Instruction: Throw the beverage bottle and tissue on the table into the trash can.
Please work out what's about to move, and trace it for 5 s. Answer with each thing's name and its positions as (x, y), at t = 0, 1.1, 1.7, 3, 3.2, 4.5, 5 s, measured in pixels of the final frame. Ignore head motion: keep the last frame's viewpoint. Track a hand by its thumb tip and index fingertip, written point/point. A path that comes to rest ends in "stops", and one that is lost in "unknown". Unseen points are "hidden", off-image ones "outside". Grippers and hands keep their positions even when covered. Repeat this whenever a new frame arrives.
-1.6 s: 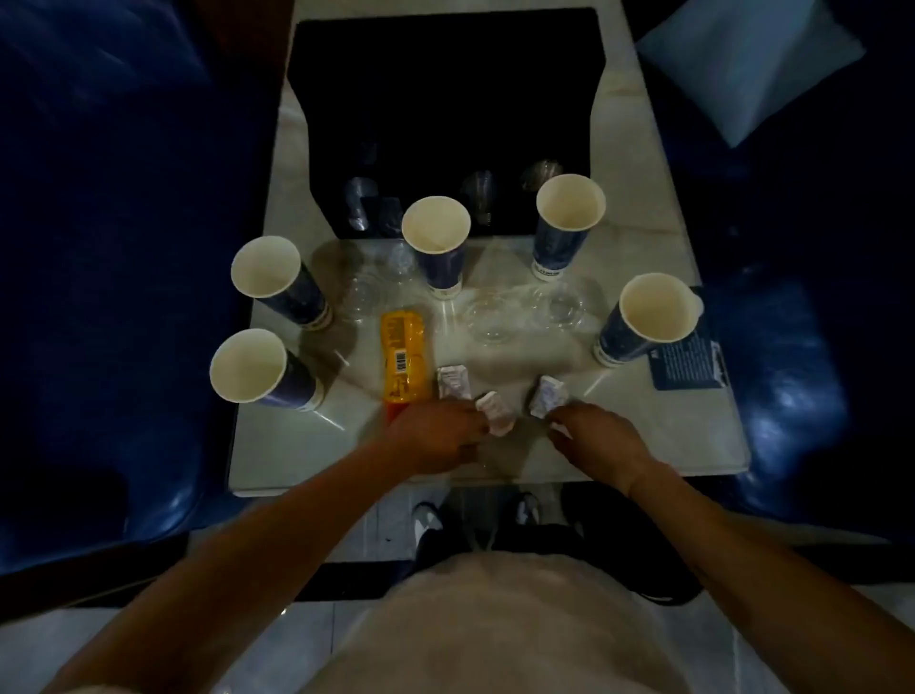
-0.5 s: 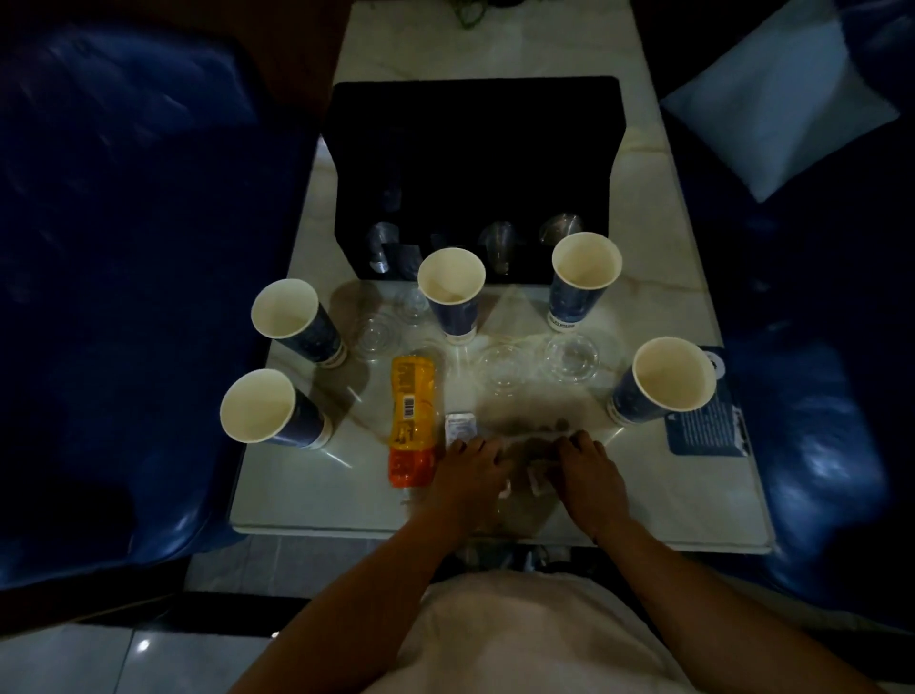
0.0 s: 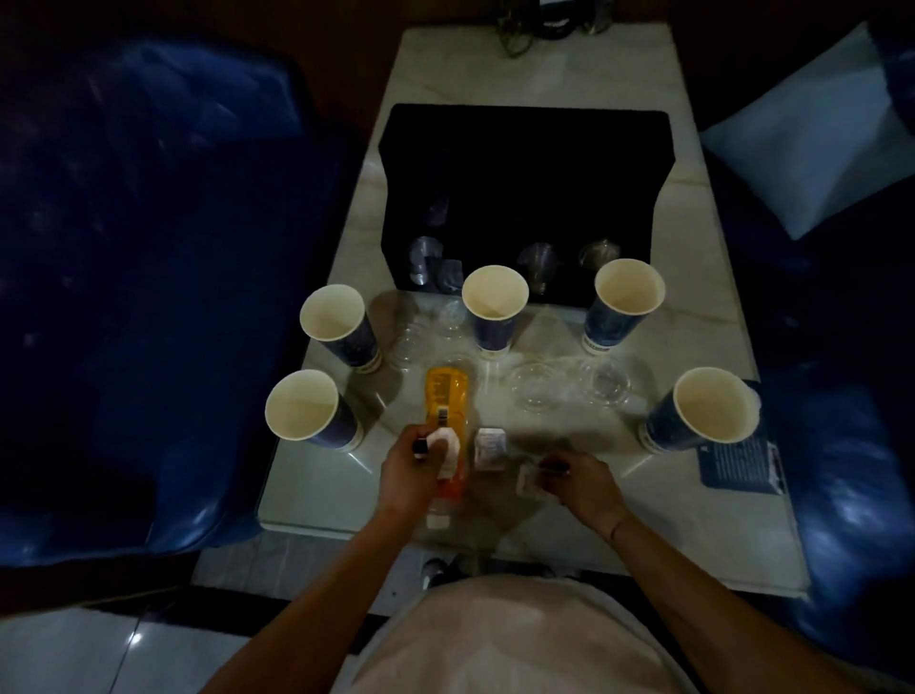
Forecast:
orange beverage bottle: (446, 426) (451, 436) (435, 479) outside outside (689, 652) (680, 641)
crumpled white tissue: (445, 449) (459, 456) (445, 502) outside outside (680, 669) hidden
folded white tissue: (535, 481) (497, 469) (525, 506) outside outside (695, 689) (685, 673)
square white tissue packet: (490, 448) (500, 454) (535, 492) outside outside (703, 690) hidden
left hand: (443, 438)/(442, 434) (455, 445)/(447, 442) (443, 493)/(439, 486) outside/(698, 689) outside (692, 666)/(671, 628) (683, 652)/(669, 617)
right hand: (538, 477)/(540, 467) (497, 466)/(506, 451) (524, 512)/(538, 500) outside outside (701, 692)/outside (684, 675)/(685, 679)

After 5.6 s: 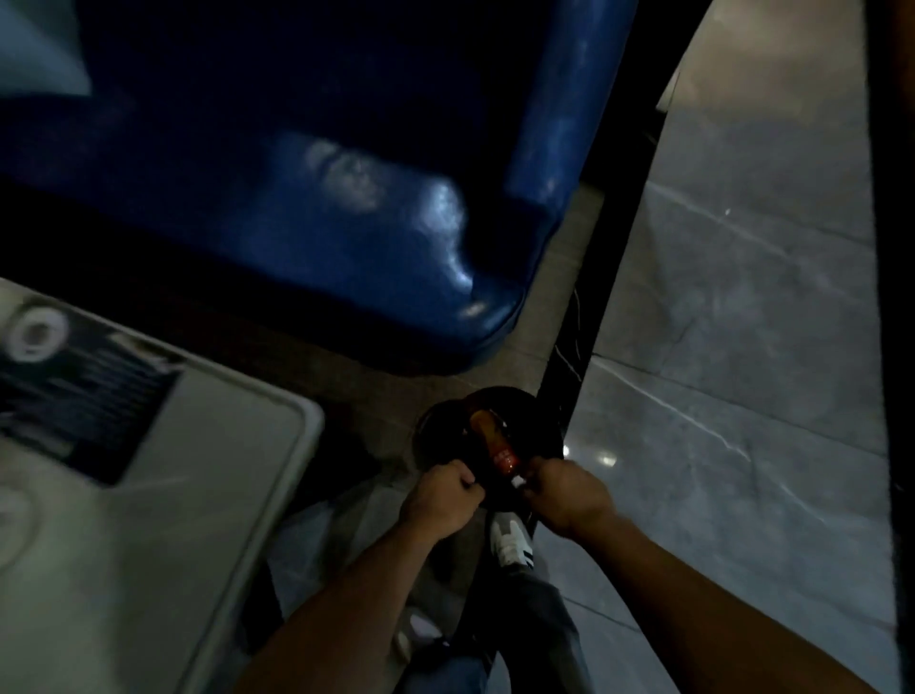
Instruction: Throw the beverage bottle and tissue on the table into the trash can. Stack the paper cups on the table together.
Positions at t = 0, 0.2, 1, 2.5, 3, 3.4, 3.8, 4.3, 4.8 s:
left hand: (479, 487)/(472, 485) (470, 525)/(466, 520) outside unknown
right hand: (520, 484)/(525, 470) (535, 497)/(537, 483) outside unknown

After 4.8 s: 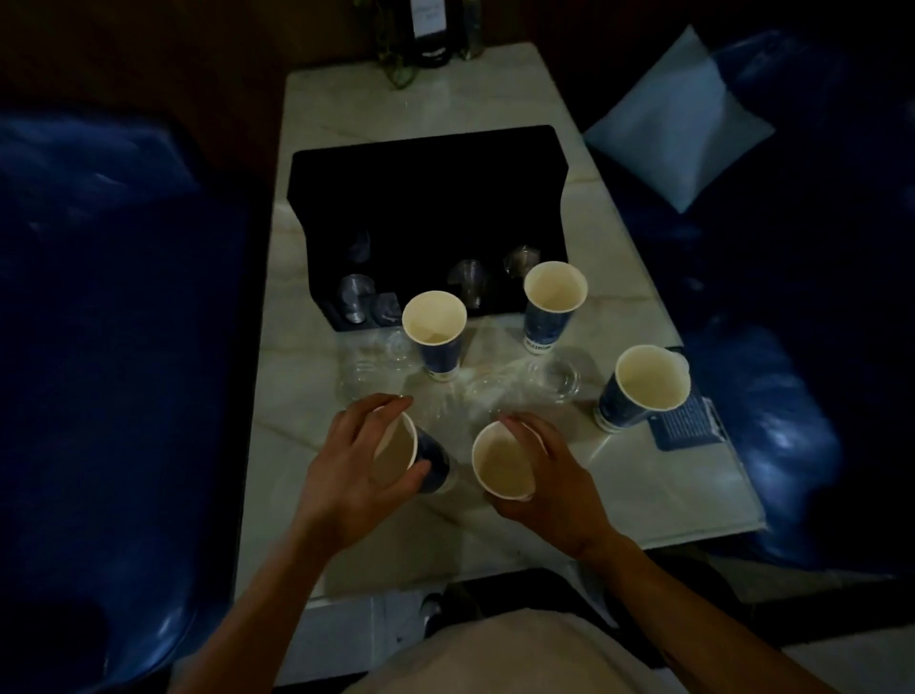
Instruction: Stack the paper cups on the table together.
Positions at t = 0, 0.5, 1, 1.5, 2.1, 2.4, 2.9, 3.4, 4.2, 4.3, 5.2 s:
blue paper cup: (406, 454) (473, 442) (518, 462) (521, 465) (501, 462) (501, 461) (497, 461) (516, 468) hidden hidden hidden
blue paper cup: (505, 461) (516, 464) (521, 477) (526, 476) (504, 470) (503, 468) (500, 468) (514, 474) (518, 472) (519, 471) (526, 455)
blue paper cup: (436, 331) (436, 331) (436, 331) (436, 331) (449, 324) (448, 331) (442, 329) (503, 423) (515, 454) (515, 455) (529, 447)
left hand: (422, 469)/(407, 396) (503, 465)/(492, 373) (552, 481)/(536, 417) (548, 489)/(533, 426) (463, 358)/(468, 303) (456, 352)/(466, 302) (450, 347)/(450, 275) (513, 458)/(531, 375) (547, 490)/(530, 429) (545, 488)/(528, 430) (570, 331)/(567, 277)
right hand: (484, 504)/(501, 415) (491, 499)/(507, 419) (505, 495)/(509, 436) (497, 497)/(507, 439) (490, 504)/(506, 419) (490, 503)/(507, 414) (491, 506)/(503, 420) (486, 497)/(491, 420) (498, 494)/(504, 429) (497, 493)/(503, 431) (524, 487)/(541, 408)

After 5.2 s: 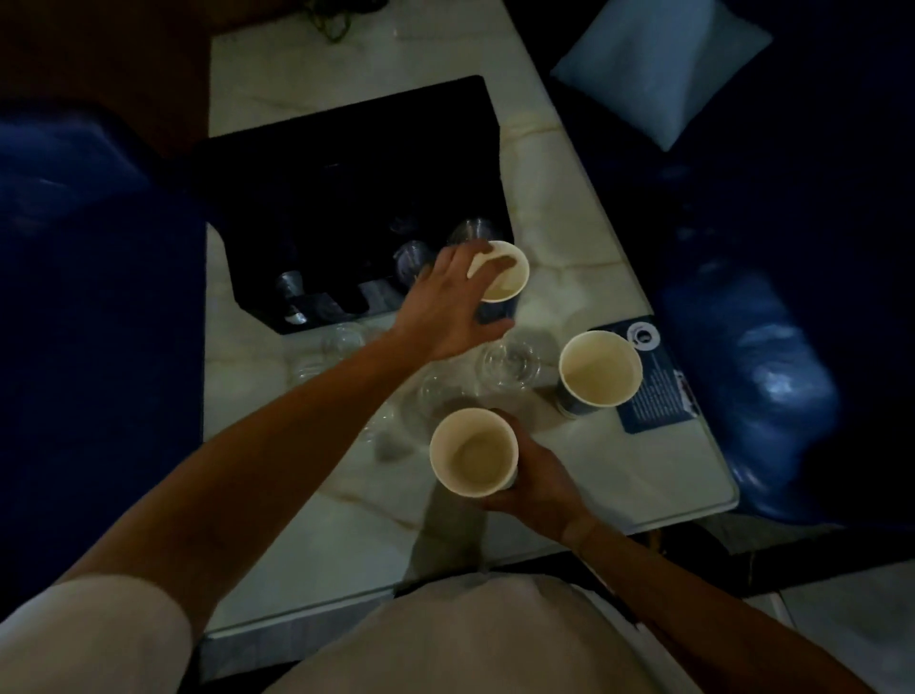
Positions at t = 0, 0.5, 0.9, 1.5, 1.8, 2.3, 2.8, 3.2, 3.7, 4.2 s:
blue paper cup: (476, 456) (494, 440) (494, 438) (495, 445) (506, 446) (508, 439) (509, 442) (498, 450) (494, 448) (494, 436)
blue paper cup: (473, 452) (492, 435) (492, 433) (492, 441) (507, 441) hidden hidden hidden hidden hidden
blue paper cup: (499, 280) (506, 285) (483, 279) (451, 349) (470, 401) (501, 426) (502, 432) (491, 443) (486, 443) (488, 431)
blue paper cup: (598, 372) (598, 372) (598, 372) (598, 372) (598, 372) (598, 372) (598, 372) (598, 372) (598, 372) (565, 327)
left hand: (506, 324)/(500, 261) (512, 315)/(523, 253) (496, 312)/(496, 242) (444, 357)/(438, 270) (469, 432)/(479, 337) (526, 474)/(523, 388) (531, 470)/(513, 392) (553, 415)/(552, 373) (598, 418)/(635, 337) (574, 362)/(607, 283)
right hand: (466, 499)/(482, 410) (478, 476)/(503, 391) (482, 477)/(503, 392) (487, 478)/(498, 407) (485, 478)/(494, 403) (478, 463)/(495, 406) (484, 458)/(500, 398) (482, 477)/(502, 411) (481, 476)/(500, 424) (481, 475)/(505, 391)

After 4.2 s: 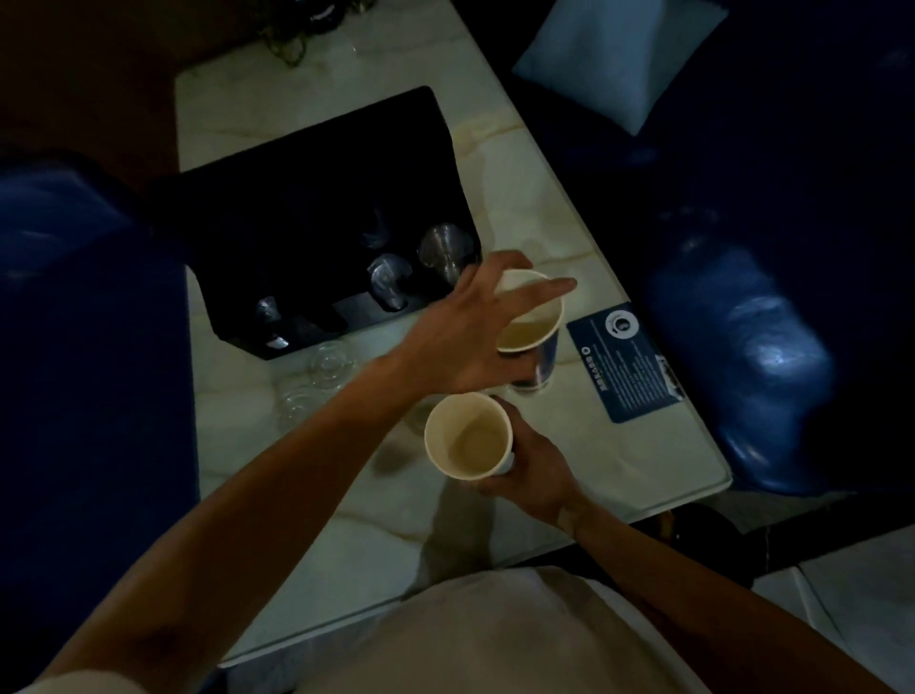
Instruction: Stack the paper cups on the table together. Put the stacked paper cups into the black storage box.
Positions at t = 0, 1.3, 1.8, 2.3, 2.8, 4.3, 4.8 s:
blue paper cup: (473, 441) (486, 443) (491, 440) (435, 451) (254, 447) (56, 184) (85, 147)
blue paper cup: (529, 326) (476, 429) (485, 431) (457, 418) (337, 379) (174, 185) (176, 201)
left hand: (538, 361)/(562, 280) (509, 468)/(497, 389) (512, 462)/(499, 393) (362, 432)/(382, 404) (210, 495)/(233, 461) outside (43, 120)/(14, 70)
right hand: (463, 481)/(481, 394) (459, 478)/(476, 402) (465, 473)/(480, 402) (424, 487)/(452, 388) (252, 454)/(308, 374) (252, 171)/(266, 139) (257, 172)/(257, 138)

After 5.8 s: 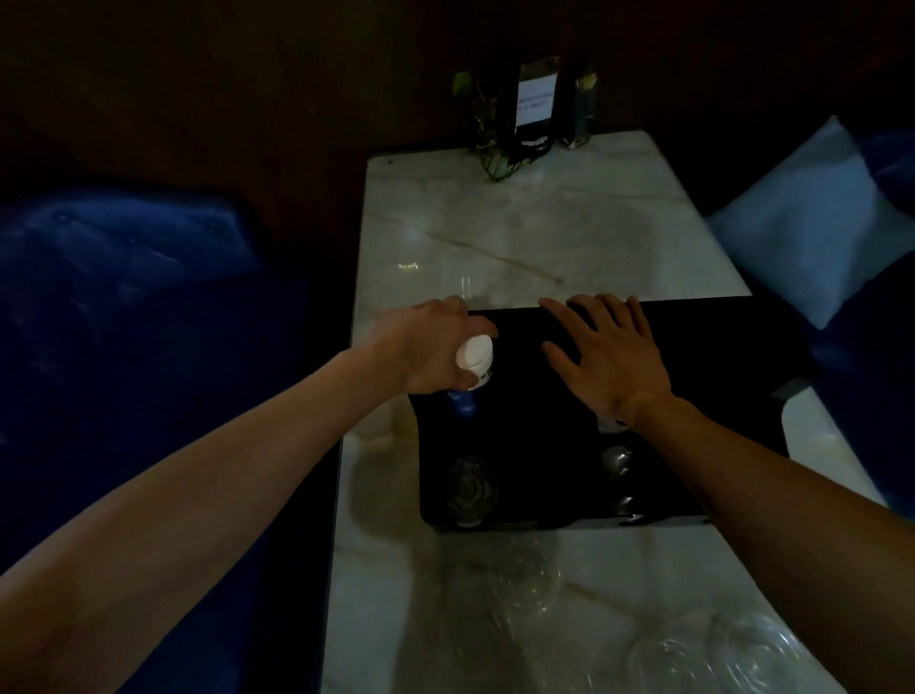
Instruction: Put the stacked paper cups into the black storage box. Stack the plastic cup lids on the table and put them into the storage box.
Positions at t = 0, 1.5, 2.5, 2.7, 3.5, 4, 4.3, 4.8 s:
clear plastic cup lid: (668, 662) (668, 662) (671, 660) (672, 666) (722, 658) (746, 650) (756, 658) (760, 677)
clear plastic cup lid: (756, 654) (756, 654) (756, 654) (756, 654) (755, 655) (754, 656) (761, 664) (764, 683)
clear plastic cup lid: hidden hidden (547, 683) (546, 681) (516, 672) (488, 640) (487, 643) (485, 649)
left hand: (472, 380)/(491, 333) outside/(473, 653) outside/(571, 661) outside/(573, 659) outside/(501, 633) (517, 681)/(466, 604) (516, 679)/(466, 606) outside/(466, 632)
right hand: (550, 342)/(549, 298) outside/(598, 683) outside/(646, 640) outside/(643, 649) outside/(710, 617) outside/(739, 623) outside/(753, 625) outside/(758, 641)

